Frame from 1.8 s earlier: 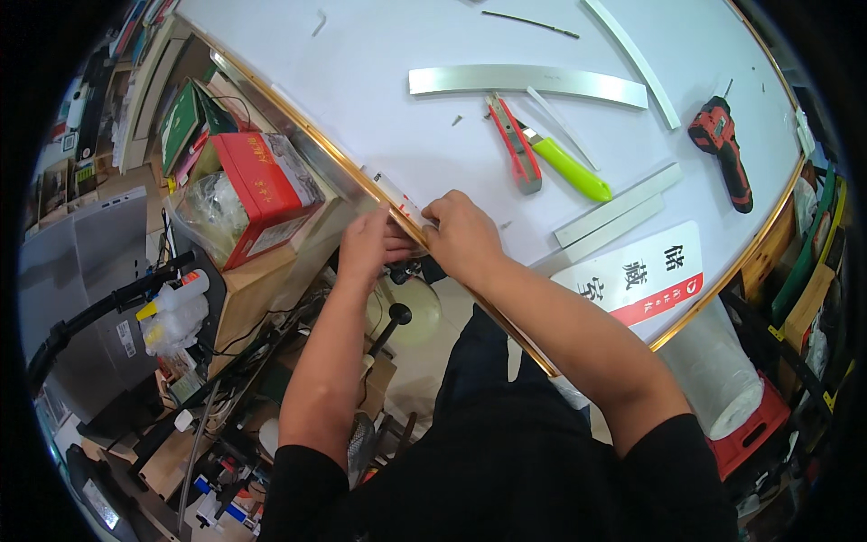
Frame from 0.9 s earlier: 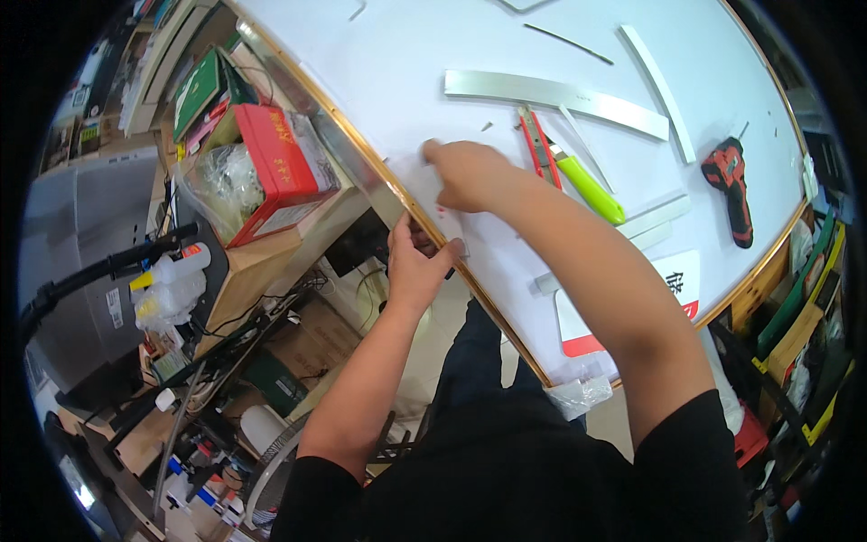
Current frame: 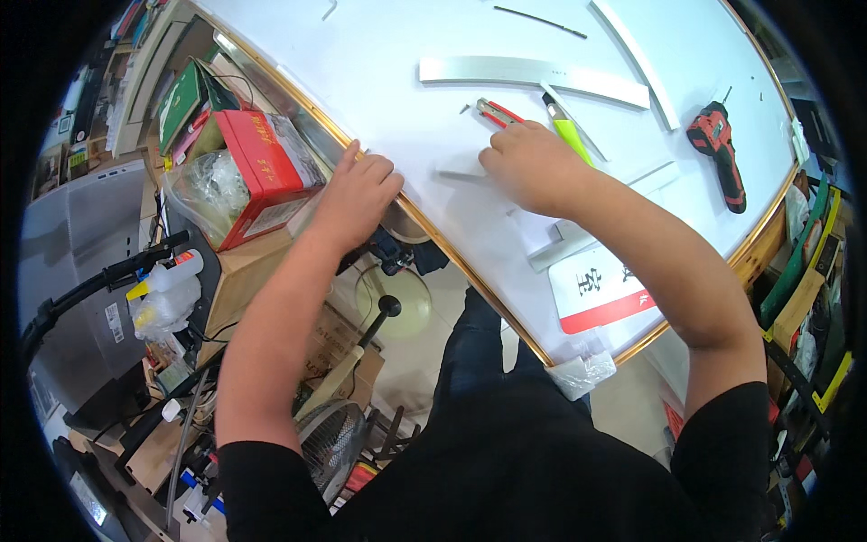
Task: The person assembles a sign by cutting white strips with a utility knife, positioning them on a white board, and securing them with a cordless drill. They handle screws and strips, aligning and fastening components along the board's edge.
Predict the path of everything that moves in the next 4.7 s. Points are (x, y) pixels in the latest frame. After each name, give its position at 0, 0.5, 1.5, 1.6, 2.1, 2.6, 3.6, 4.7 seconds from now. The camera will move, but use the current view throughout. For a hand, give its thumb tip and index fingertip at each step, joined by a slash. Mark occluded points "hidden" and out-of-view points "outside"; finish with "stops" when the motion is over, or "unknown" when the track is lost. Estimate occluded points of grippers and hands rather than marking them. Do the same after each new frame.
white plastic strip with red markings: (471, 173) (434, 204) (420, 199) (429, 210) (430, 214) (434, 210) (409, 188) (439, 216)
red utility knife: (507, 118) (523, 133) stops
left hand: (385, 191)/(394, 179) (386, 189)/(395, 177) (386, 189)/(398, 175) (386, 189)/(398, 175) (401, 204)/(416, 192) (408, 205)/(413, 198) (386, 178)/(394, 171) (418, 206)/(422, 202)
right hand: (501, 178)/(502, 172) (444, 223)/(452, 215) (439, 219)/(441, 216) (463, 229)/(458, 222) (444, 262)/(462, 239) (446, 248)/(458, 230) (413, 213)/(433, 199) (454, 247)/(466, 240)

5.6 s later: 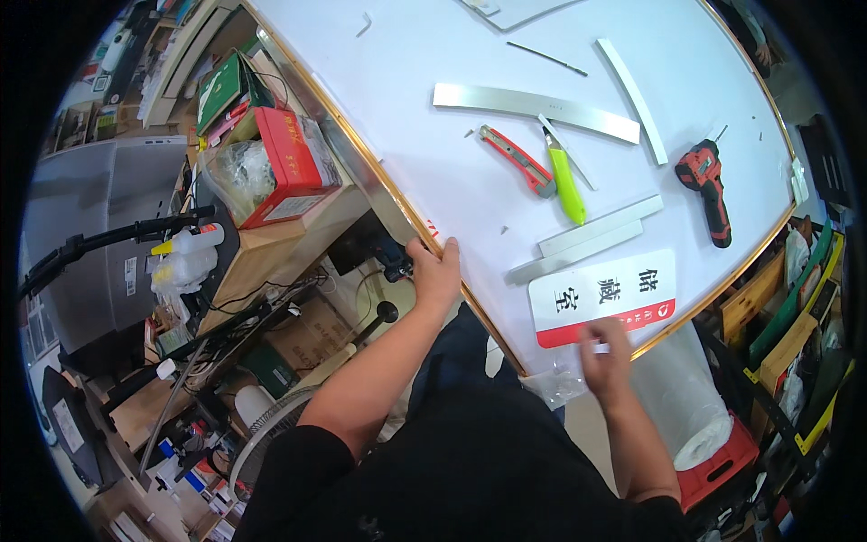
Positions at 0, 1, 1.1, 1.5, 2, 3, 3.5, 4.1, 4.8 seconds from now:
left hand: (452, 240)/(421, 239) (446, 239)/(427, 239) (446, 239)/(426, 239) (423, 238)/(423, 240) (429, 241)/(431, 243) (445, 239)/(440, 253) (445, 234)/(442, 246) (455, 244)/(444, 247) (464, 269)/(454, 272)
right hand: (586, 335)/(595, 330) (688, 309)/(666, 301) (688, 309)/(667, 301) (690, 311)/(668, 298) (690, 310)/(668, 296) (689, 312)/(668, 297) (689, 311)/(667, 298) (688, 311)/(667, 299) (524, 284)/(515, 243)

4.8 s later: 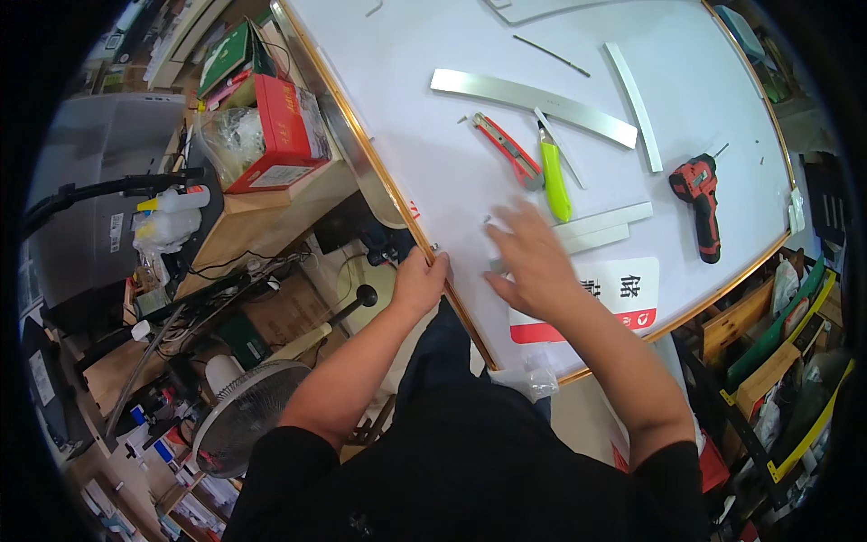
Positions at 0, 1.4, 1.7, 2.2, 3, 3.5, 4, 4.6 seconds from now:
white plastic strip with red markings: (412, 205) (412, 205) (412, 205) (412, 205) (412, 205) (412, 205) (412, 205) (408, 181)
left hand: (444, 256)/(435, 258) (446, 262)/(437, 262) (447, 262)/(437, 264) (448, 262)/(438, 263) (450, 265)/(439, 263) (457, 322)/(462, 311) (462, 307)/(462, 298) (462, 305)/(462, 300)
right hand: (502, 276)/(496, 232) (446, 248)/(409, 195) (448, 247)/(409, 195) (409, 186)/(406, 181) (408, 184)/(402, 178) (448, 255)/(412, 199) (447, 247)/(410, 198) (443, 232)/(425, 190)

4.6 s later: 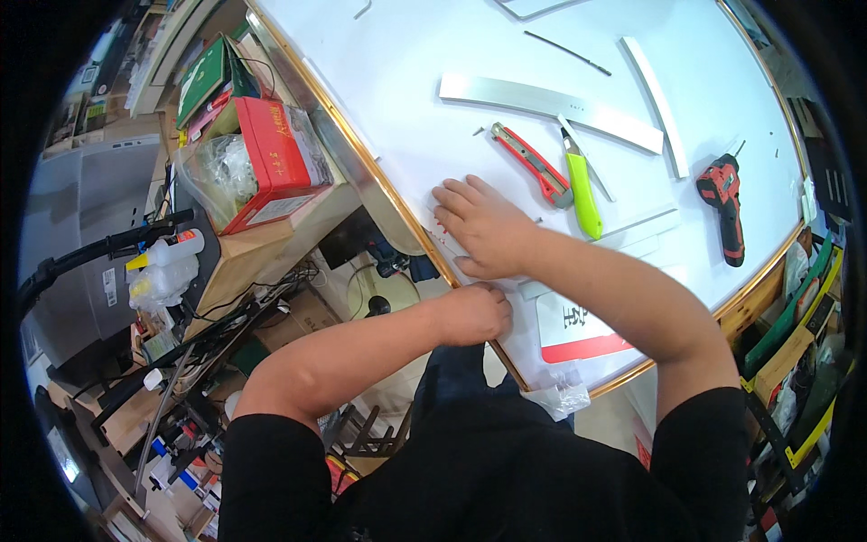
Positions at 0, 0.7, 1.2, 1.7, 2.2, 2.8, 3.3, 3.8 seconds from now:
white plastic strip with red markings: (436, 225) (455, 198) (539, 292) (557, 415) (638, 436) (622, 413) (620, 374) (647, 279)
left hand: (489, 327)/(488, 321) (487, 326)/(490, 317) (485, 274)/(490, 251) (538, 375)/(539, 367) (489, 373)/(474, 377) (442, 383)/(435, 388) (437, 352)/(426, 346) (455, 366)/(446, 368)
right hand: (465, 255)/(441, 211) (492, 230)/(495, 207) (545, 348)/(565, 321) (557, 440)/(566, 423) (635, 449)/(637, 441) (632, 427)/(637, 414) (631, 389)/(634, 376) (665, 297)/(662, 285)

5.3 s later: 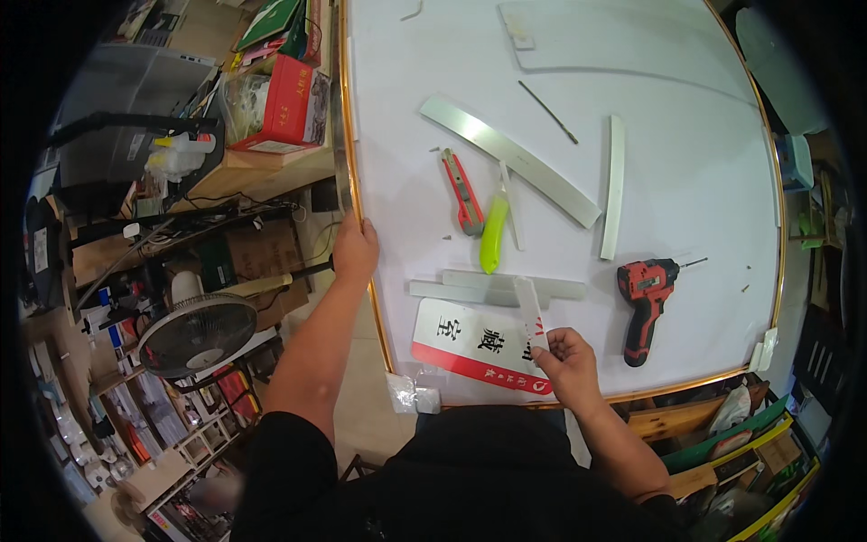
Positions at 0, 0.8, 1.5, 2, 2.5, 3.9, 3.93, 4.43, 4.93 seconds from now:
white plastic strip with red markings: (531, 316) (534, 315) (530, 314) (518, 283) (534, 245) stops
left hand: (366, 221)/(356, 211) (370, 238)/(368, 249) (366, 237)/(366, 256) (376, 236)/(373, 248) (383, 234)/(378, 234) (368, 387)/(370, 378) (357, 392)/(359, 384) (260, 509)/(264, 508) outside
right hand: (534, 349)/(539, 343) (535, 351)/(538, 344) (534, 344)/(535, 343) (523, 310)/(523, 305) (549, 274)/(558, 260) (485, 394)/(495, 379) (476, 400)/(487, 385) (463, 441)/(472, 429) (523, 441)/(531, 441)

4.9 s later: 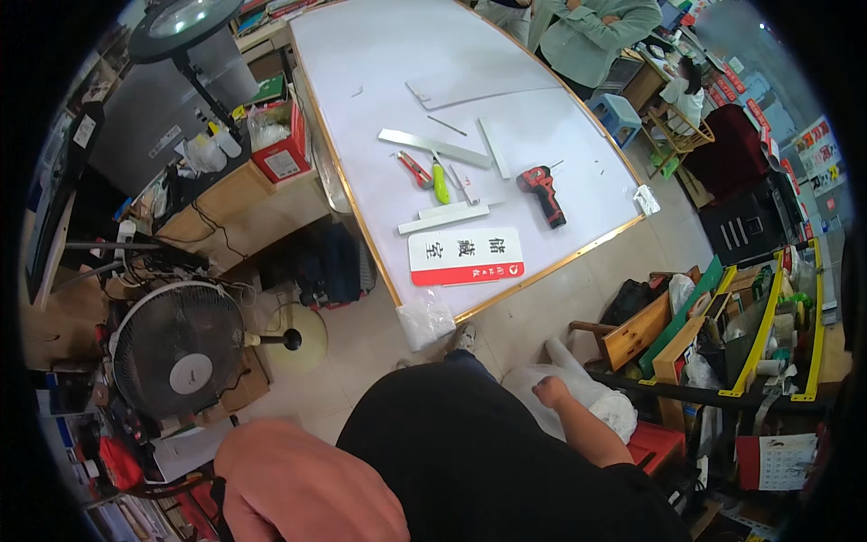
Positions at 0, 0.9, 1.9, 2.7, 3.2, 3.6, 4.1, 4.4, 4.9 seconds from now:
left hand: outside (318, 527)/outside (514, 246)/(516, 253) (444, 280)/(441, 274) (451, 261)/(453, 254) (483, 250)/(489, 244) (441, 258)/(444, 254) (442, 252)/(446, 248) (528, 212)/(526, 204)
right hand: (532, 388)/(540, 390) (520, 413)/(526, 416) (561, 369)/(561, 379) (554, 360)/(558, 365) (530, 386)/(529, 390) (531, 400)/(531, 402) (542, 390)/(545, 391) (550, 376)/(552, 379) (620, 263)/(618, 263)

